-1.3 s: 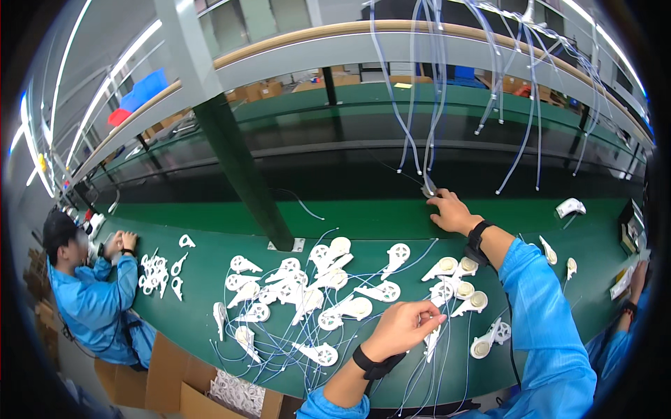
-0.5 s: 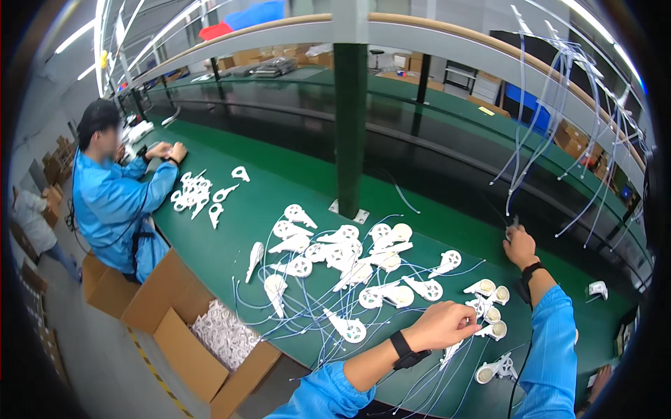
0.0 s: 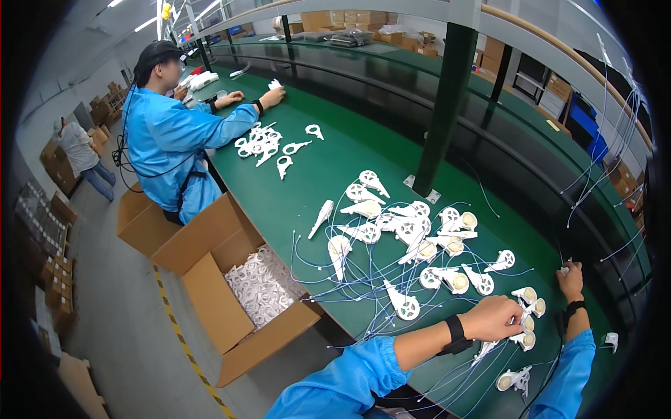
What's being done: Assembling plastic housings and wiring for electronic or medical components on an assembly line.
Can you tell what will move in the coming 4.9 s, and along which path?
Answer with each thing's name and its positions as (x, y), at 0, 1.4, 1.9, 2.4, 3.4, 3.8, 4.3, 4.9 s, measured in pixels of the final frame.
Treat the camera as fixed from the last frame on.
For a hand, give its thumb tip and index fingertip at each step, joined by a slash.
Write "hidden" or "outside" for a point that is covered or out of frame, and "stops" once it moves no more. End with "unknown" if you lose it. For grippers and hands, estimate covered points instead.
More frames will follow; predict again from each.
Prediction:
white wired disc piece: (566, 264) (481, 173) (481, 173) (481, 173) (481, 173) (481, 173) (481, 173) (534, 216)
left hand: (518, 329)/(508, 326) (497, 324)/(489, 321) (506, 333)/(499, 328) (500, 326)/(495, 323) (486, 320)/(481, 316) (495, 327)/(492, 322) (492, 321)/(489, 316) (490, 298)/(489, 295)

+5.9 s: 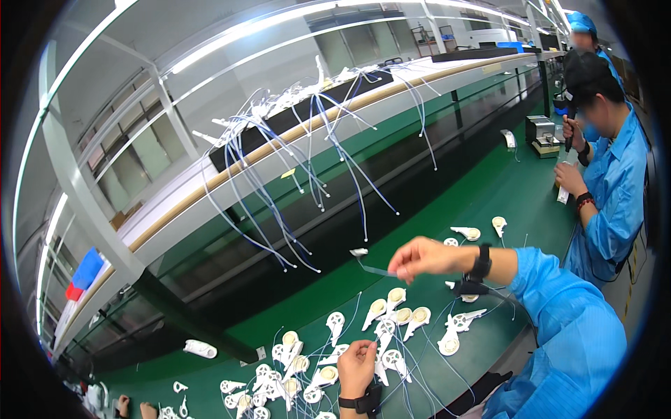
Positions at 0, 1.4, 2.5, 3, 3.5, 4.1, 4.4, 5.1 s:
white wired disc piece: (360, 252) (371, 294) stops
left hand: (372, 344)/(371, 345) (388, 352)/(388, 346) (355, 311)/(352, 287) outside outside (283, 412)/(247, 380) (298, 396)/(261, 362) (277, 412)/(237, 355)
right hand: (399, 276)/(390, 276) (384, 330)/(383, 330) (592, 334)/(601, 232) (444, 370)/(335, 310) (433, 350)/(364, 295) (374, 295)/(278, 225) (385, 264)/(290, 194) (396, 302)/(383, 295)

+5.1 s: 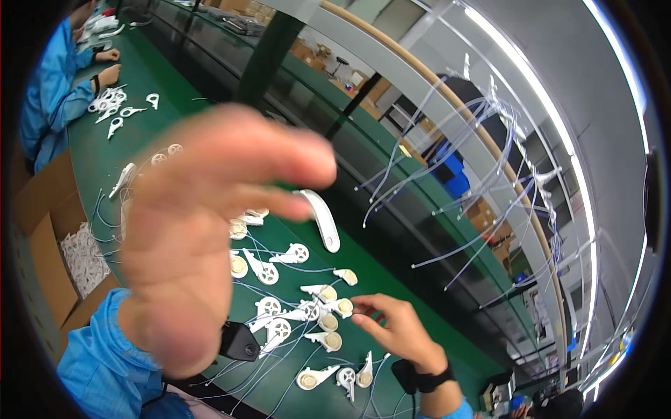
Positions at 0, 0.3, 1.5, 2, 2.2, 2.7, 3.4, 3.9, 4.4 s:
long curved white plastic housing: (323, 218) (323, 218) (348, 237) (374, 258) (367, 255) (385, 263) (303, 330) (312, 344) (258, 250)
left hand: (223, 317)/(276, 177) (301, 275)/(309, 262) unknown
right hand: (354, 320)/(354, 302) (347, 293)/(357, 271) (351, 270)/(368, 254) (379, 293)/(399, 279) (370, 281)/(383, 269) (378, 289)/(395, 275) (328, 338)/(339, 303) (348, 321)/(367, 287) (341, 302)/(342, 293)

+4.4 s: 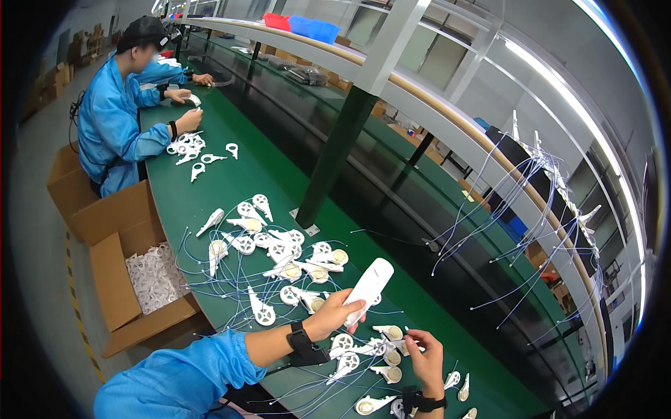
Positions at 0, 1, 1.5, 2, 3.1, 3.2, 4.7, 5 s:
white wired disc piece: (431, 245) (445, 261) (448, 264) (398, 305) (400, 301) (404, 303) (407, 328) (408, 328)
long curved white plastic housing: (368, 290) (359, 281) (354, 278) (351, 277) (357, 270) (357, 270) (383, 324) (383, 325)
left hand: (365, 301)/(367, 304) (354, 295)/(361, 297) (349, 289)/(357, 290) (348, 286)/(355, 288) (339, 301)/(352, 281) (339, 301)/(351, 281) (368, 340)/(364, 325) (370, 338)/(363, 325)
right hand: (407, 340)/(409, 333) (387, 269)/(384, 263) (410, 278)/(411, 276) (421, 365)/(428, 365) (398, 314)/(403, 309) (401, 316)/(405, 311) (407, 335)/(414, 328) (407, 335)/(416, 327)

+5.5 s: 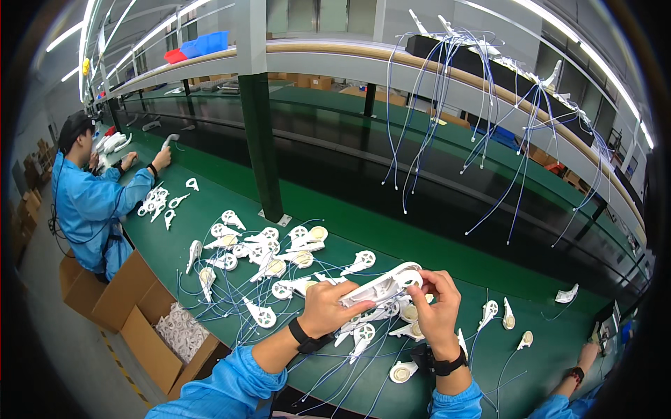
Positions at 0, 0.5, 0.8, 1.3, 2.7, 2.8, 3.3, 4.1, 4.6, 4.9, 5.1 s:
white wired disc piece: (407, 280) (409, 284) (410, 287) (413, 287) (396, 303) (385, 310) (382, 315) (379, 321) (399, 299) (453, 261) hidden
long curved white plastic housing: (382, 286) (383, 288) (384, 291) (386, 294) (381, 303) (377, 308) (376, 313) (373, 319) (381, 301) (426, 244) (439, 238)
left hand: (372, 306)/(357, 294) (372, 305)/(359, 297) (374, 310)/(361, 300) (374, 313)/(364, 300) (374, 315)/(364, 305) (372, 320)/(368, 307) (366, 325)/(371, 308) (365, 330)/(369, 314) (378, 324)/(377, 288) (367, 297)/(355, 262) (367, 298)/(360, 270)
right hand: (409, 288)/(418, 275) (409, 288)/(427, 261) (407, 293)/(416, 270) (407, 294)/(416, 273) (384, 308)/(399, 292) (372, 315)/(388, 299) (366, 321)/(384, 302) (365, 327)/(376, 311) (391, 301)/(395, 291) (464, 261)/(451, 262) (465, 260)/(456, 256)

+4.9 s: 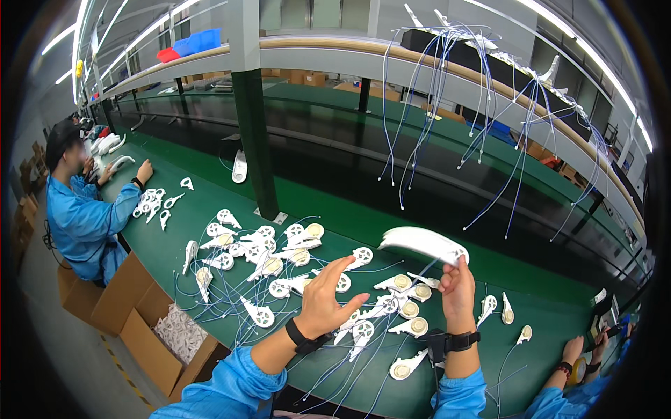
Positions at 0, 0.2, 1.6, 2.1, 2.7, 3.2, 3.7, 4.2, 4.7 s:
white wired disc piece: (428, 281) (428, 281) (428, 281) (428, 281) (428, 281) (428, 281) (430, 278) (437, 267) (471, 296)
long curved white plastic housing: (425, 242) (437, 235) (412, 248) stops
left hand: (364, 295)/(351, 260) (365, 296)/(357, 268) (367, 300)/(362, 289) (368, 299)/(362, 290) (366, 298)/(361, 290) (368, 298)/(363, 291) (364, 298)/(359, 291) (360, 294)/(357, 287) (352, 259)/(347, 252)
right hand: (462, 257)/(449, 257) (463, 255)/(453, 251) (442, 264)/(449, 246) (431, 270)/(433, 261) (374, 296)/(375, 274) (432, 283)/(434, 267) (437, 290)/(437, 277) (453, 263)/(452, 252) (466, 275)/(460, 264)

